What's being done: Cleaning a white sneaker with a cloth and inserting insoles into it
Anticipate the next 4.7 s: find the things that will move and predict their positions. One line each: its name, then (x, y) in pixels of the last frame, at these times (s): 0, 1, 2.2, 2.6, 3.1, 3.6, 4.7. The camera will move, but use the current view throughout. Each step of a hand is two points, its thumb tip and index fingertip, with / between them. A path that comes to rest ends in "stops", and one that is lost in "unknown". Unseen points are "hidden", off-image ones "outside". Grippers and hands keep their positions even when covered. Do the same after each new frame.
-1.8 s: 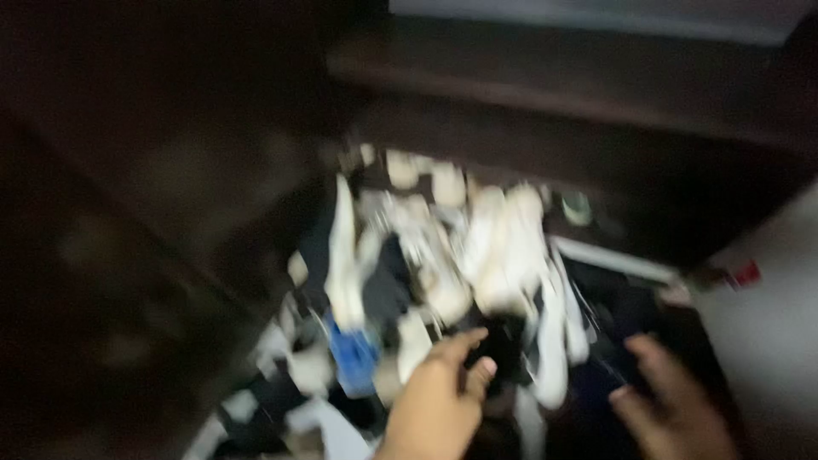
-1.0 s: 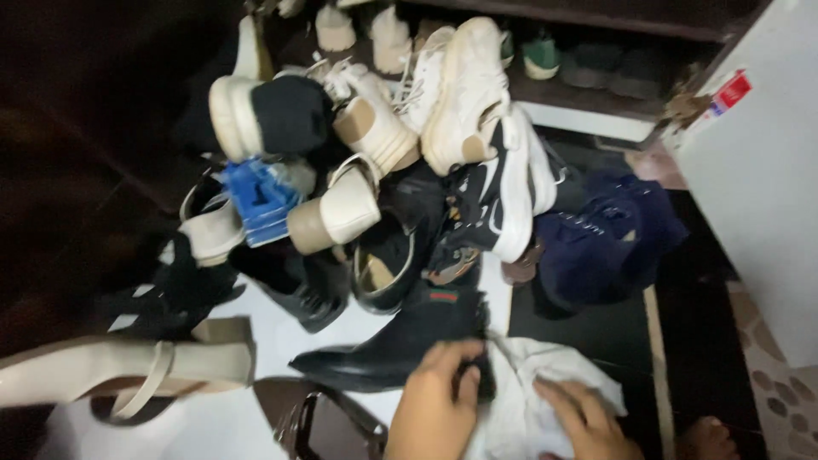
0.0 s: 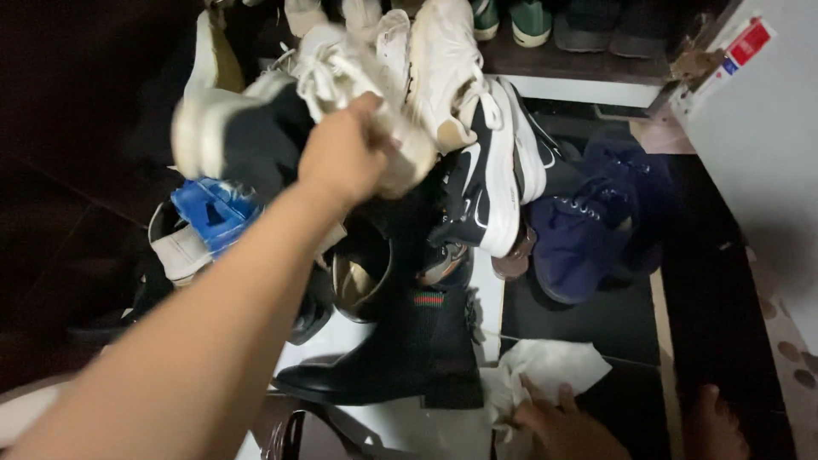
white chunky sneaker with tan logo: (362, 96) outside outside outside outside outside outside
left hand: (390, 150)/(379, 116) outside outside outside outside outside outside

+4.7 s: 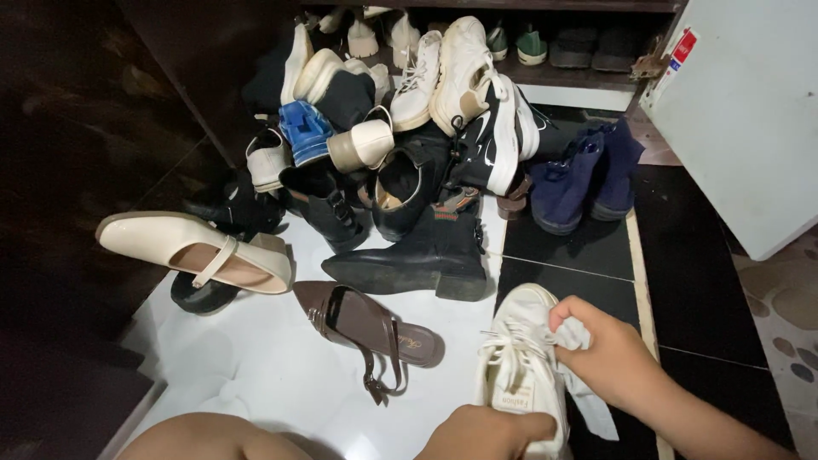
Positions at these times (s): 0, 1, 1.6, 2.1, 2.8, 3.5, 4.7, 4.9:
white chunky sneaker with tan logo: (521, 364) (518, 369) (520, 382) (526, 375) (522, 373) (516, 367) (514, 386) (510, 391)
white cleaning cloth: (575, 358) (540, 320) (536, 342) (564, 341) (550, 353) (544, 338) (585, 340) (528, 346)
left hand: outside/(547, 440) outside/(523, 438) outside/(527, 449) outside/(525, 450) (542, 457)/(516, 454) (533, 437)/(510, 432) outside outside
right hand: (549, 351)/(558, 331) (540, 337)/(537, 314) (529, 350)/(534, 325) (558, 340)/(559, 315) (547, 369)/(540, 340) (537, 353)/(523, 320) (567, 321)/(564, 301) (521, 356)/(517, 336)

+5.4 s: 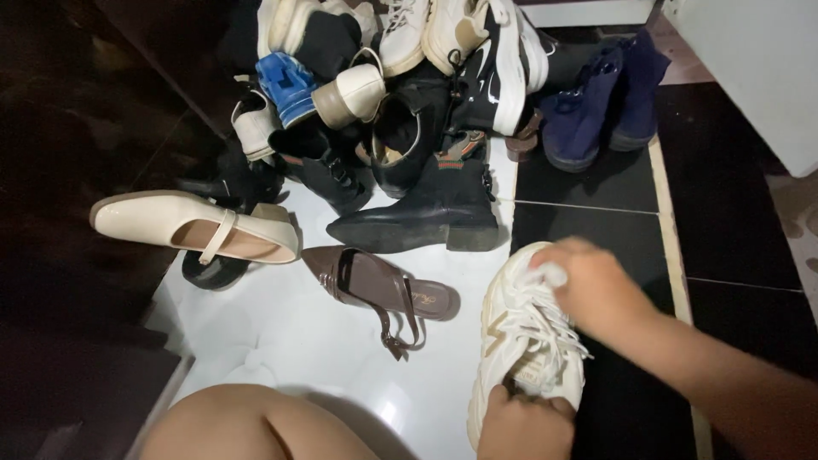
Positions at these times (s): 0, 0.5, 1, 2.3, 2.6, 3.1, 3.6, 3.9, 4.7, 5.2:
white chunky sneaker with tan logo: (528, 342) (531, 342) (529, 343) (531, 339) (532, 340) (521, 327) (610, 262) (606, 255) (598, 268) (597, 274)
white cleaning cloth: (547, 275) (560, 261) (544, 264) (556, 262) (566, 265) (617, 292) (721, 193) (719, 153) (711, 191) (691, 196)
left hand: (553, 425)/(545, 427) (555, 426)/(547, 435) (547, 431)/(542, 424) (555, 425)/(545, 428) (556, 422)/(548, 426) (540, 410)/(536, 395) (620, 404)/(605, 358) (629, 403)/(609, 349) (608, 436)/(590, 417) (616, 437)/(592, 419)
right hand: (555, 283)/(537, 263) (565, 263)/(552, 245) (555, 275)/(534, 249) (564, 278)/(543, 258) (570, 279)/(550, 263) (600, 255)/(584, 244) (690, 114)/(677, 98) (728, 77)/(741, 59) (685, 146)/(686, 111) (682, 166)/(672, 134)

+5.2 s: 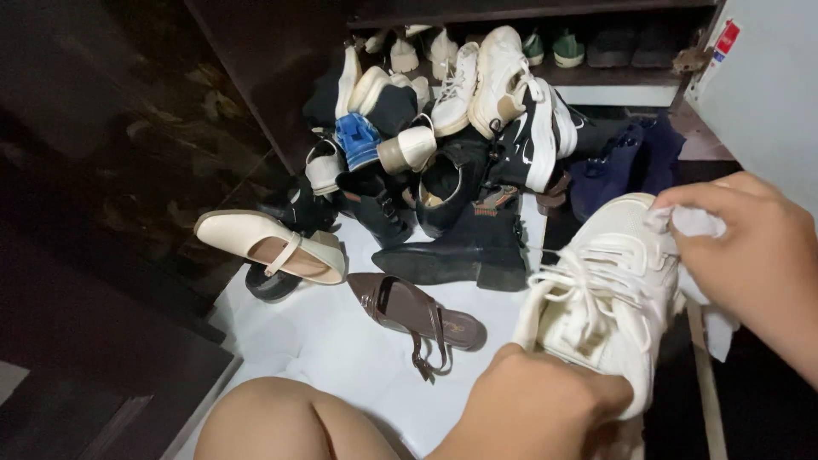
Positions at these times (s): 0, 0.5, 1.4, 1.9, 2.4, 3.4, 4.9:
white chunky sneaker with tan logo: (605, 300) (558, 257) (552, 257) (540, 296) (534, 297) (532, 304) (627, 306)
white cleaning cloth: (693, 249) (628, 277) (646, 265) (627, 248) (630, 247) (618, 300) (706, 255)
left hand: (617, 440)/(597, 423) (593, 350)/(569, 337) (497, 255)/(540, 233) (516, 303)/(544, 275) (509, 315)/(537, 286) (509, 326)/(538, 295) (628, 427)/(624, 417)
right hand: (685, 224)/(674, 197) (621, 281)/(606, 241) (629, 276)/(628, 239) (614, 257)/(611, 235) (633, 249)/(626, 230) (622, 284)/(618, 256) (698, 228)/(695, 218)

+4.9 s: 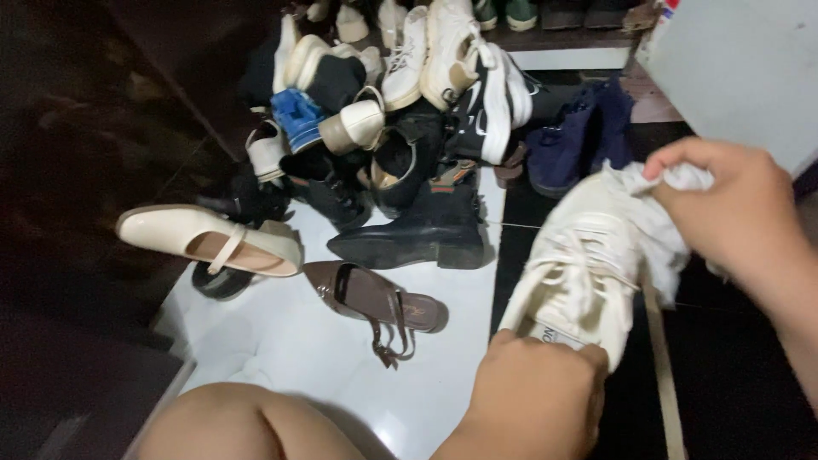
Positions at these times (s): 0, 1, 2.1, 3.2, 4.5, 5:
white chunky sneaker with tan logo: (582, 275) (566, 277) (568, 231) (554, 210) (565, 234) (550, 221)
white cleaning cloth: (658, 217) (650, 223) (640, 224) (645, 210) (639, 224) (624, 229)
left hand: (583, 396)/(580, 386) (504, 381)/(513, 372) (534, 341)/(553, 332) (568, 301)/(552, 304) (599, 304)/(555, 316) (581, 290)/(540, 304)
right hand: (651, 190)/(648, 180) (655, 201)/(640, 182) (650, 215)/(631, 200) (634, 195)/(629, 184) (636, 207)/(626, 200) (622, 223)/(620, 222)

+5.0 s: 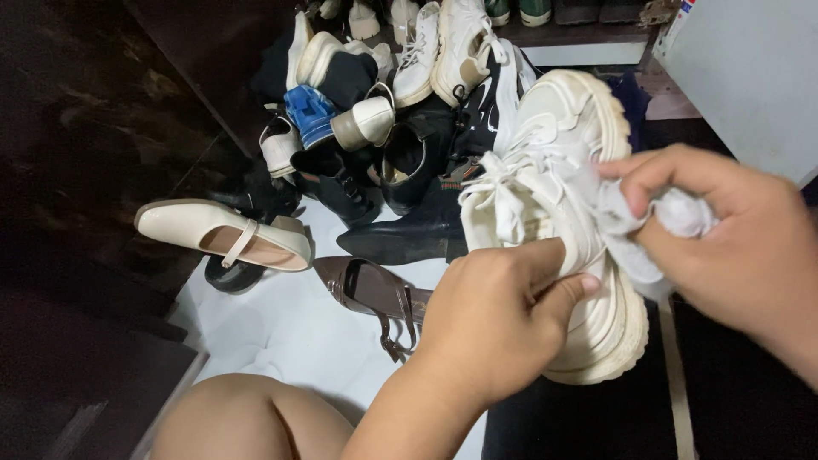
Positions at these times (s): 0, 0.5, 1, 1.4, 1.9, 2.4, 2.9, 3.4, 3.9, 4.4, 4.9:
white chunky sneaker with tan logo: (562, 217) (564, 290) (544, 312) (539, 312) (539, 312) (539, 312) hidden hidden hidden hidden hidden
white chunky sneaker with tan logo: (461, 49) (461, 49) (461, 49) (461, 49) (457, 42) (441, 50) (506, 318) (466, 251) (413, 269) hidden hidden
white cleaning cloth: (639, 224) (699, 206) (671, 238) (608, 220) (564, 263) (618, 252) (673, 184) (586, 269) (614, 234) (559, 254) (553, 203)
left hand: (595, 284)/(554, 298) (582, 354)/(559, 356) (574, 381)/(557, 368) (485, 108)/(492, 95) (456, 97)/(450, 63) (467, 136)/(439, 144) (537, 380)/(537, 341) (534, 403)/(541, 358) (563, 403)/(570, 355) (489, 343)/(492, 290) (456, 336)/(459, 280)
right hand: (637, 218)/(635, 216) (691, 165)/(688, 146) (655, 205)/(657, 185) (600, 207)/(596, 187) (565, 259)/(560, 243) (616, 232)/(606, 216) (697, 160)/(681, 119) (579, 318)/(539, 271) (596, 230)/(569, 208) (559, 269)/(534, 244) (567, 221)/(530, 191)

